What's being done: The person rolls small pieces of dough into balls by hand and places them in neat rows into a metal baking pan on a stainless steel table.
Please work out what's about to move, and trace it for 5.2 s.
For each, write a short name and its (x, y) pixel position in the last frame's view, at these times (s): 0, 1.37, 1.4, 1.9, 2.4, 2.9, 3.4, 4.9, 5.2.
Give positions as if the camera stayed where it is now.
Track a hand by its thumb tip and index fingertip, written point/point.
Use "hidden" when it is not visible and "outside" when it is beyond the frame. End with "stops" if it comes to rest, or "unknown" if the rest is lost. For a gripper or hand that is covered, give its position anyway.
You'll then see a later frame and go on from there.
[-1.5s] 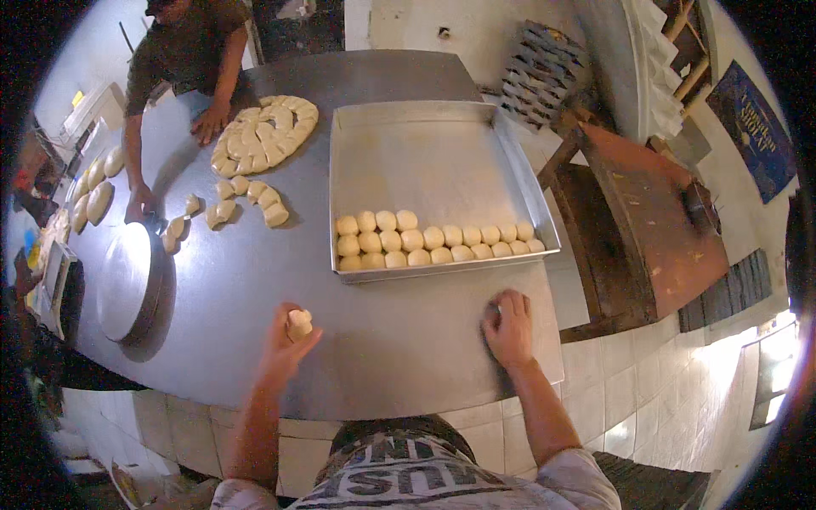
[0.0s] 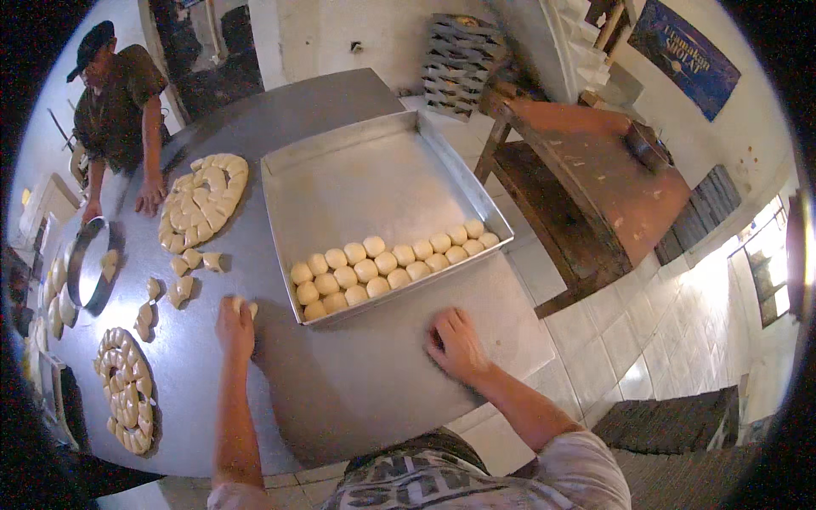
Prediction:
small dough piece: (440, 339) (396, 235) stops
small dough piece: (243, 307) (462, 302) (435, 329) (490, 309) (489, 190) (416, 230) stops
small dough piece: hidden (291, 378) (292, 378) (288, 375) (325, 380) (440, 374) (487, 340) (435, 223) (435, 223)
small dough piece: (214, 261) (214, 261) (214, 261) (214, 261) (214, 261) (214, 261) (213, 257) (377, 360) (449, 351)
left hand: (242, 307)/(233, 295) (306, 381)/(297, 376) (302, 382)/(291, 376) (311, 372)/(303, 372) (321, 376)/(323, 371) (319, 357)/(330, 354) (229, 262)/(219, 250) (350, 361)/(362, 352) (183, 300)/(171, 300)
right hand: (440, 325)/(446, 309) (426, 333)/(438, 308) (427, 342)/(437, 318) (472, 316)/(479, 306) (486, 196)/(487, 186) (414, 370)/(407, 358) (469, 329)/(481, 322) (379, 355)/(370, 340) (439, 344)/(441, 323)

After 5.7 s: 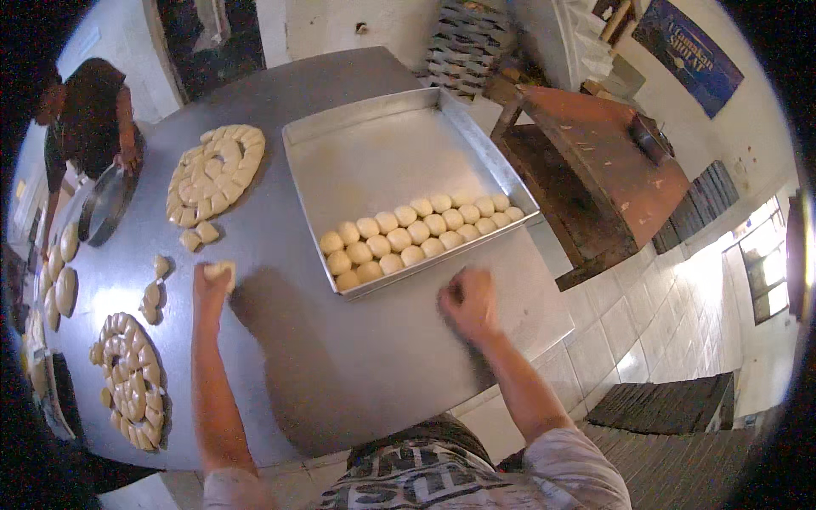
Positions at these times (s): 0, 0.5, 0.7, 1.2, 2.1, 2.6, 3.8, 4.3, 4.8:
small dough piece: (462, 293) (504, 260) (485, 187) (473, 191) stops
small dough piece: (223, 273) (287, 356) (361, 340) (482, 356) (495, 278) (499, 181) (488, 187) stops
small dough piece: (210, 272) (271, 364) (340, 346) (298, 360) (300, 361) (358, 340) (499, 291) (494, 294) (320, 223)
small dough piece: (153, 295) (153, 295) (153, 295) (153, 295) (153, 295) (153, 295) (201, 326) (302, 333) (305, 336)
small dough piece: (150, 312) (150, 312) (150, 312) (150, 312) (150, 312) (150, 312) (209, 349) (307, 370) (289, 370)
left hand: (223, 272)/(214, 265) (286, 368)/(272, 352) (349, 358)/(331, 335) (304, 363)/(298, 353) (313, 354)/(301, 365) (334, 332)/(347, 327) (192, 325)/(193, 319) (302, 358)/(299, 341) (315, 361)/(300, 346)
right hand: (460, 291)/(469, 284) (504, 253)/(505, 246) (491, 169)/(493, 161) (475, 352)/(465, 332) (493, 276)/(502, 269) (499, 173)/(502, 160) (479, 292)/(486, 286) (489, 286)/(495, 272) (327, 220)/(326, 202)

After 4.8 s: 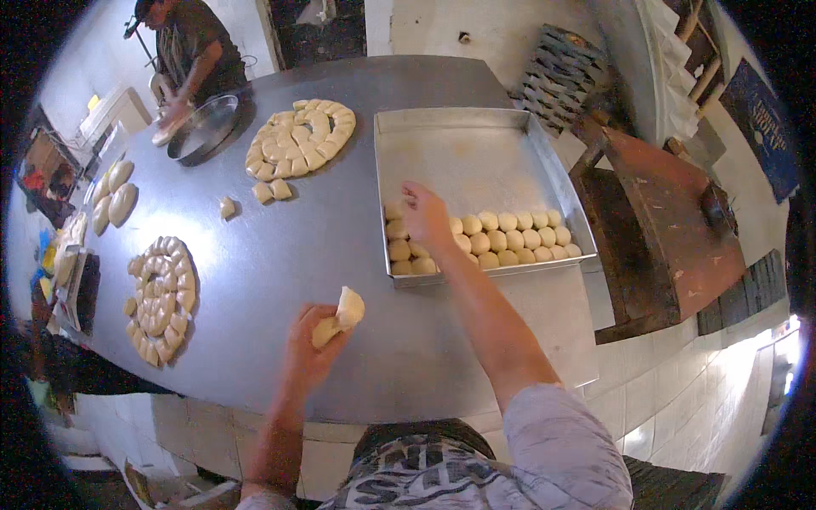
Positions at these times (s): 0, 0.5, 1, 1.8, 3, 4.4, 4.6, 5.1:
small dough piece: (349, 307) (542, 328) (519, 312) (585, 281) (413, 205) stops
small dough piece: (325, 331) (335, 328) (400, 326) (313, 333) (551, 317) (432, 208) stops
small dough piece: (227, 208) (227, 208) (227, 208) (227, 208) (257, 224) (510, 374) (526, 317) (515, 344)
small dough piece: (281, 189) (281, 189) (281, 189) (281, 189) (281, 189) (281, 189) (281, 189) (308, 260)
small dough piece: (263, 193) (263, 193) (263, 193) (263, 193) (263, 193) (263, 193) (281, 190) (294, 248)
left hand: (352, 332)/(342, 314) (333, 325)/(331, 324) (382, 336)/(378, 318) (339, 324)/(326, 329) (252, 224)/(253, 224) (275, 223)/(273, 221) (273, 193)/(264, 193) (311, 259)/(302, 238)
right hand: (401, 209)/(405, 193) (538, 315)/(550, 300) (511, 306)/(524, 299) (575, 282)/(577, 272) (537, 310)/(550, 307) (501, 353)/(510, 332) (509, 309)/(523, 296) (508, 328)/(519, 323)

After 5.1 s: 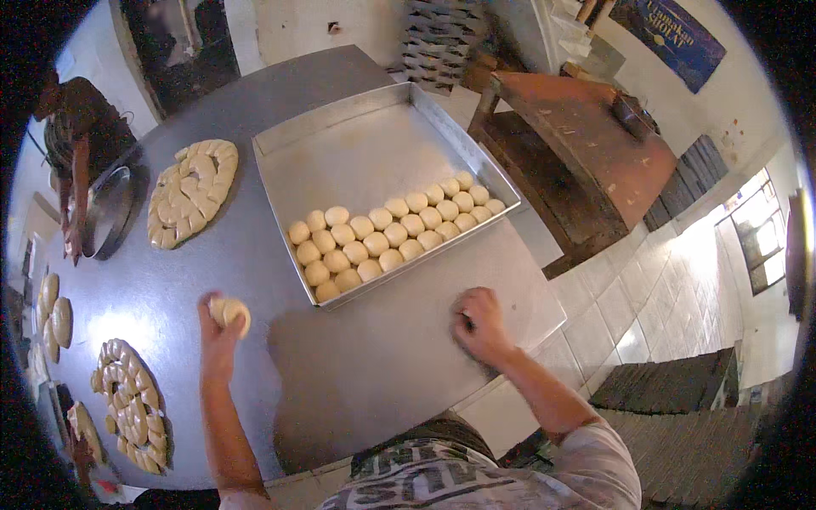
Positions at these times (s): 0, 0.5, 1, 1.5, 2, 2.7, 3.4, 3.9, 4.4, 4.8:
small dough piece: (469, 319) (477, 209) (356, 207) stops
small dough piece: (235, 316) (274, 384) (372, 364) (442, 338) (496, 266) (361, 205) (374, 200) stops
small dough piece: (218, 309) (254, 390) (341, 368) (285, 368) (286, 364) (331, 342) (470, 352) (495, 271) (493, 289) (387, 190)
small dough piece: hidden hidden hidden hidden hidden hidden (205, 220) (241, 276) (252, 372) (327, 354)
small dough piece: hidden hidden hidden hidden hidden hidden (183, 225) (224, 288) (247, 389) (311, 379)
left hand: (238, 312)/(223, 294) (271, 392)/(258, 369) (334, 370)/(331, 357) (302, 374)/(290, 359) (306, 360)/(300, 363) (317, 358)/(332, 336) (205, 230)/(198, 212) (233, 289)/(225, 280) (259, 375)/(248, 369) (331, 381)/(316, 364)
right hand: (457, 306)/(465, 297) (488, 210)/(485, 199) (377, 363)/(364, 340) (434, 323)/(441, 303) (475, 282)/(485, 267) (354, 238)/(347, 217) (454, 345)/(459, 338) (479, 276)/(487, 272) (486, 284)/(487, 274) (378, 208)/(376, 196)

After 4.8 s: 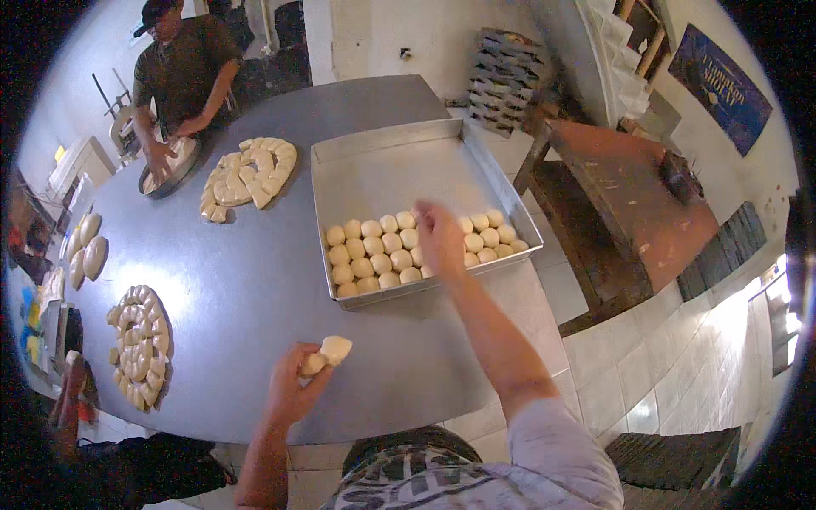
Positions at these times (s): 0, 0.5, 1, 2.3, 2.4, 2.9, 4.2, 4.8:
small dough piece: (335, 348) (485, 349) (471, 301) (440, 213) stops
small dough piece: (314, 363) (280, 343) (328, 350) (449, 390) (454, 347) (450, 349) (456, 209) (456, 209)
small dough piece: hidden hidden hidden hidden hidden (230, 229) (371, 360) (485, 341)
small dough piece: hidden hidden hidden hidden hidden (221, 229) (344, 360) (286, 334)
left hand: (331, 370)/(321, 352) (300, 345)/(291, 349) (335, 363)/(323, 344) (250, 261)/(252, 264) (209, 227)/(206, 236) (228, 232)/(219, 218) (346, 366)/(347, 348) (297, 342)/(292, 329)
right hand: (408, 227)/(410, 217) (477, 340)/(485, 318) (468, 314)/(478, 306) (444, 372)/(446, 355) (451, 331)/(463, 314) (444, 334)/(459, 324) (376, 354)/(367, 327) (477, 336)/(485, 329)

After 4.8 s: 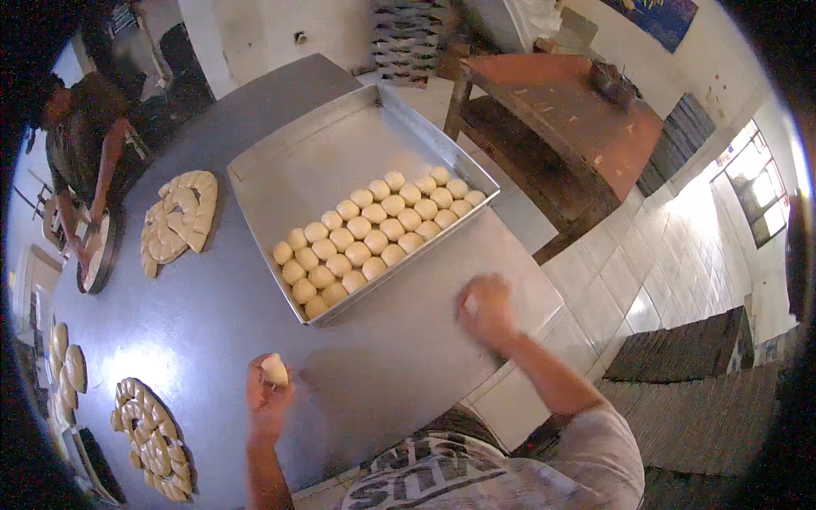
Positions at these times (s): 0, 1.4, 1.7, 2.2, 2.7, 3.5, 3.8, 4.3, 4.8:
small dough piece: (472, 305) (412, 171) stops
small dough piece: (274, 371) (441, 347) (445, 300) (467, 314) (475, 260) (424, 163) stops
small dough piece: hidden (191, 241) (200, 243) (206, 286) (271, 357) (362, 352) (429, 323) (419, 279) (483, 272)
small dough piece: hidden hidden hidden hidden hidden (209, 225) (209, 225) (210, 238) (232, 366)
left hand: (287, 377)/(277, 366) (289, 326)/(299, 319) (212, 251)/(193, 245) (210, 284)/(207, 281) (280, 355)/(267, 360) (319, 341)/(330, 339) (212, 246)/(200, 238) (217, 250)/(210, 241) (247, 347)/(239, 353)
right hand: (462, 303)/(468, 293) (417, 362)/(407, 338) (424, 313)/(432, 296) (455, 304)/(463, 292) (469, 267)/(473, 253) (389, 356)/(371, 344) (437, 312)/(444, 281) (436, 291)/(446, 275) (470, 270)/(476, 260)

